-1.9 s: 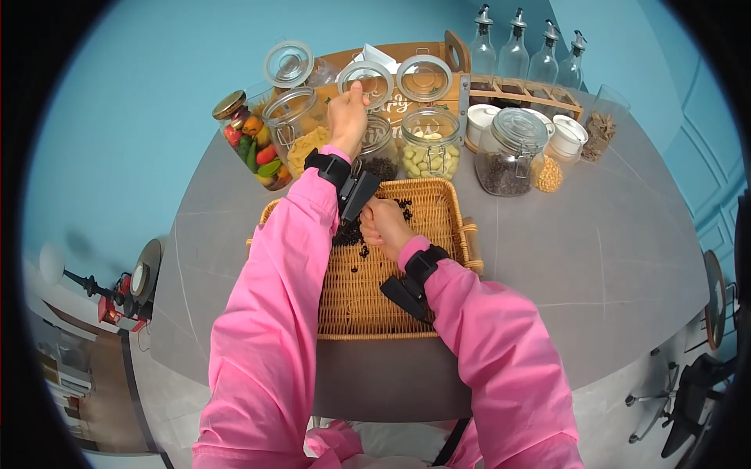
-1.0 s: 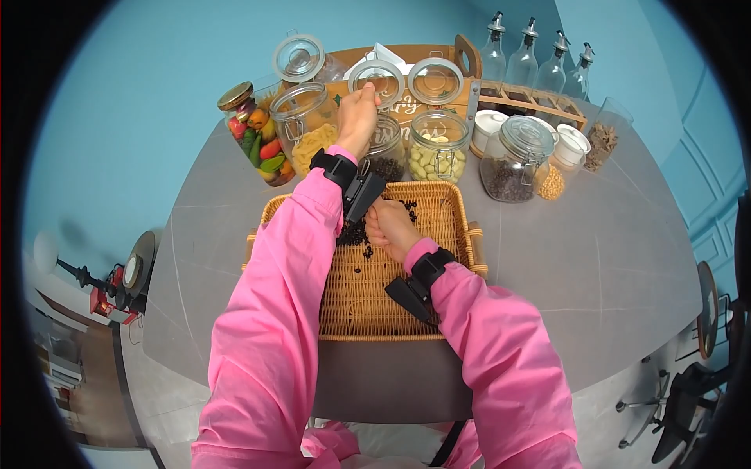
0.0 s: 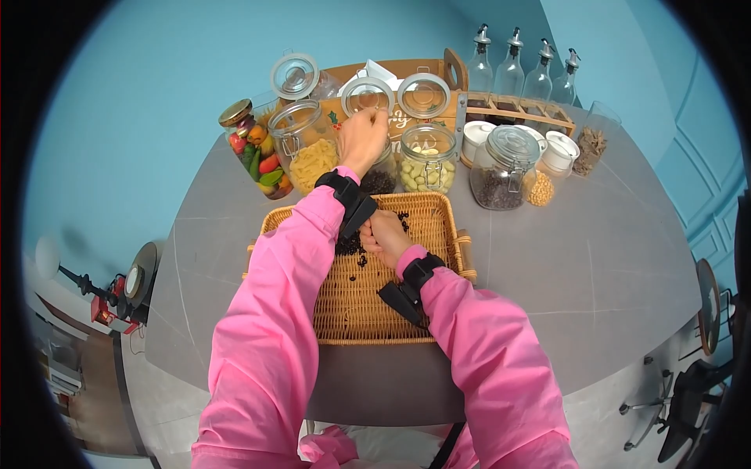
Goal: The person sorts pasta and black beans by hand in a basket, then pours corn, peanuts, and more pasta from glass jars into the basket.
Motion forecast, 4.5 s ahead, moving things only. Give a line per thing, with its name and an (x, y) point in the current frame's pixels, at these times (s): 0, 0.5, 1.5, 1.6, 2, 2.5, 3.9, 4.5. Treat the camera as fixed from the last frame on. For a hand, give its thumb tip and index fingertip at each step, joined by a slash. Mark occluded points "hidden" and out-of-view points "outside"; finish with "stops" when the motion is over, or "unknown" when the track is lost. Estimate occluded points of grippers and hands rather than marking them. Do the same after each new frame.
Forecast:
left hand: (382, 110)/(381, 127) (325, 160)/(323, 184) (319, 227)/(322, 218) (326, 228)/(329, 217) (301, 215)/(301, 212) (306, 223)/(305, 221) stops
right hand: (364, 200)/(369, 223) (368, 196)/(377, 222) (371, 195)/(380, 219) (370, 196)/(380, 219) (373, 189)/(380, 213) (362, 108)/(369, 134) (354, 95)/(358, 116) (331, 124)/(353, 145)

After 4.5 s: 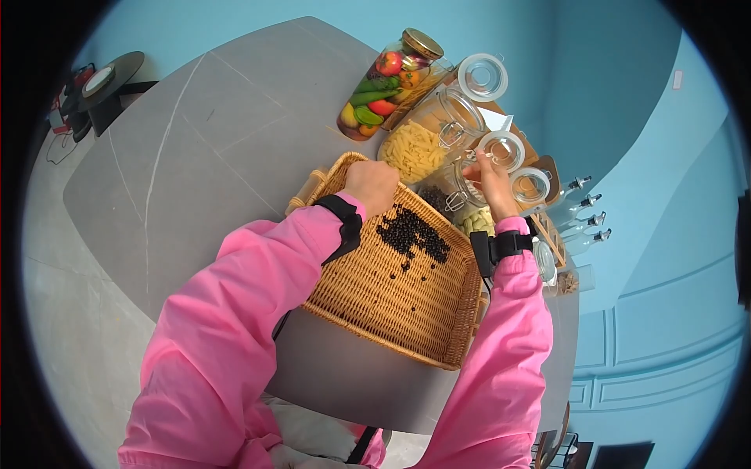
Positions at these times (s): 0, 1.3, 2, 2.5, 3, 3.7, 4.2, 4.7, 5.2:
pile of black beans: (411, 234) (411, 234) (423, 237) (412, 224) (431, 239) (409, 225) (416, 230) (414, 226) (421, 227)
left hand: (380, 195)/(381, 190) (380, 193)/(376, 186) (361, 187)/(365, 186) (388, 212)/(391, 206) (375, 196)/(380, 191) (389, 216)/(396, 195) (397, 237)/(396, 204) (399, 233)/(396, 204) (407, 232)/(412, 210)
right hand: (481, 149)/(468, 173) (420, 279)/(402, 289) (403, 257)/(380, 259) (430, 235)/(413, 230) (401, 246)/(382, 233) (434, 245)/(425, 236) (419, 260)/(437, 250) (418, 242)/(431, 237) (415, 240)/(428, 231)

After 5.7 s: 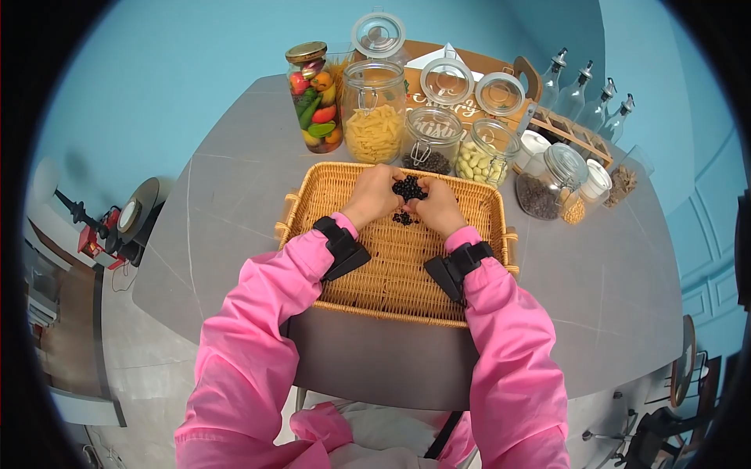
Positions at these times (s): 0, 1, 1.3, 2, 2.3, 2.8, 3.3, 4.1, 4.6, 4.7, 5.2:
pile of black beans: (408, 190) (409, 193) (412, 198) (406, 206) stops
left hand: (397, 202)/(397, 180) (399, 192)/(407, 189) (402, 189)/(409, 190) (398, 180)/(404, 179) (398, 177)/(401, 177) (391, 177)/(400, 181) (390, 167)/(383, 183) (446, 67)/(443, 89) (451, 83)/(448, 103) stops
right hand: (407, 204)/(412, 192) (413, 193)/(410, 189) (418, 171)/(410, 188) (426, 174)/(416, 179) (428, 173)/(423, 182) (432, 178)/(426, 184) (431, 169)/(432, 188) (429, 174)/(427, 194) stops

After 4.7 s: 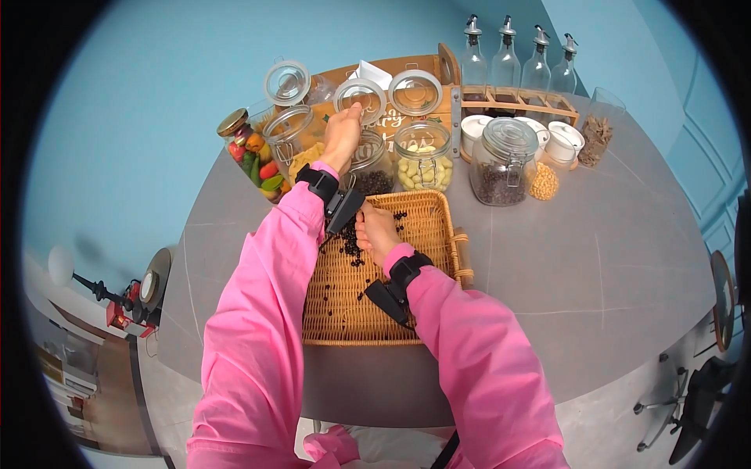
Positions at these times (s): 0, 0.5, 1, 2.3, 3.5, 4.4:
left hand: (357, 104)/(361, 124) (357, 104)/(361, 121) (356, 107)/(362, 120) (336, 166)/(339, 158) (325, 298)/(327, 282) (326, 301)/(331, 293)

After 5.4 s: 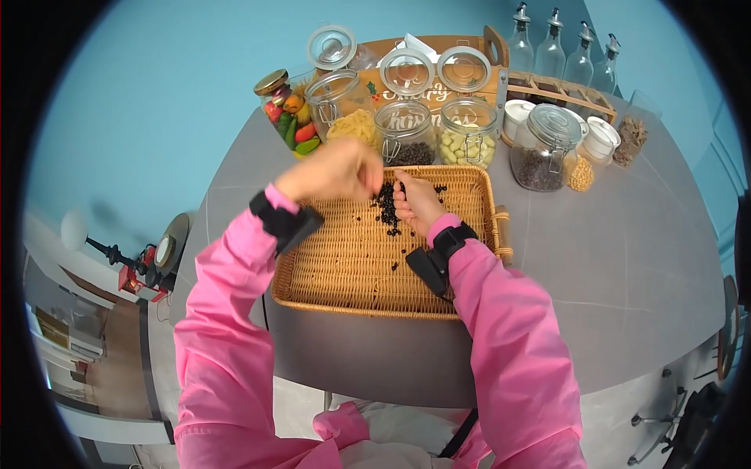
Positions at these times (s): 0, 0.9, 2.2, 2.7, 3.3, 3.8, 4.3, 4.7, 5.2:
left hand: (366, 199)/(373, 191) (359, 149)/(366, 143) (370, 184)/(372, 177) (372, 184)/(372, 177) (371, 183)/(373, 177) (370, 184)/(372, 178) (365, 178)/(370, 167) (380, 279)/(399, 282) (373, 197)/(392, 194)
right hand: (397, 171)/(398, 187) (398, 170)/(401, 188) (382, 74)/(393, 97) (379, 105)/(396, 118) (364, 116)/(394, 126) (403, 189)/(410, 186) (423, 255)/(419, 252) (422, 301)/(419, 308) (407, 242)/(398, 245)

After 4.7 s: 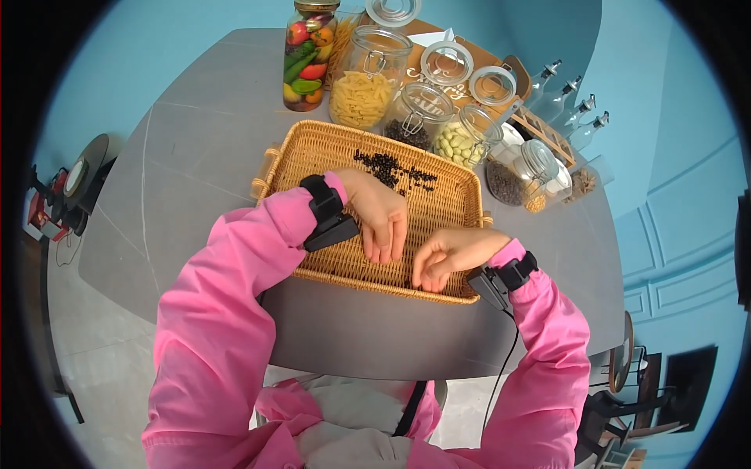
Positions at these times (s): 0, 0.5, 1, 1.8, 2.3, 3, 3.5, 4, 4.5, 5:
pile of black beans: (390, 170) (390, 170) (390, 170) (391, 174) (385, 178) (389, 179) (395, 185) (396, 191) (397, 188) (385, 187)
left hand: (386, 250)/(396, 255) (387, 165)/(403, 168) (359, 139)/(369, 149) (348, 147)/(347, 149) (357, 152)/(362, 145) (367, 163)/(382, 153) (374, 178)/(397, 165) (385, 179)/(407, 168) (386, 176)/(403, 177) (382, 155)/(391, 152)
right hand: (428, 278)/(418, 285) (423, 220)/(407, 220) (407, 259)/(389, 263) (430, 192)/(438, 181) (424, 180)/(418, 166) (427, 187)/(418, 180) (426, 190)/(417, 185) (433, 184)/(423, 171) (422, 179)/(418, 172) (414, 172)/(414, 171)

